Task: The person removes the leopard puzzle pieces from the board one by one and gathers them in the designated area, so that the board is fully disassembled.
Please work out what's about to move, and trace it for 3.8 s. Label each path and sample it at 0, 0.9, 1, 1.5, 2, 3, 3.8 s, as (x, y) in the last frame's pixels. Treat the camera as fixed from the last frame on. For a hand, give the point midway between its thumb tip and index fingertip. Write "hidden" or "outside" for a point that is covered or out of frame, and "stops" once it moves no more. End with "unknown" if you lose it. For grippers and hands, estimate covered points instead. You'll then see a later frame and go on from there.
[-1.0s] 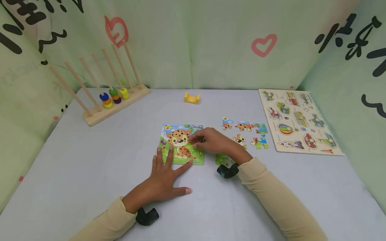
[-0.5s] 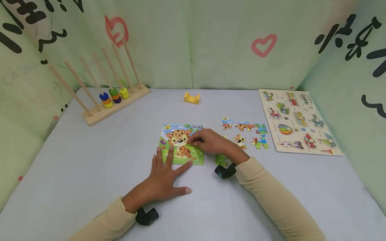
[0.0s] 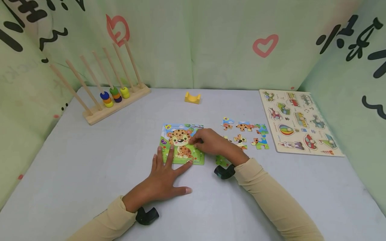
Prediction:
green leopard puzzle corner piece: (197, 156) (196, 155) (196, 155) (195, 153) (195, 154) (235, 152) hidden
right hand: (197, 144) (198, 142) (198, 142) (197, 143) (198, 145) (236, 143) unknown

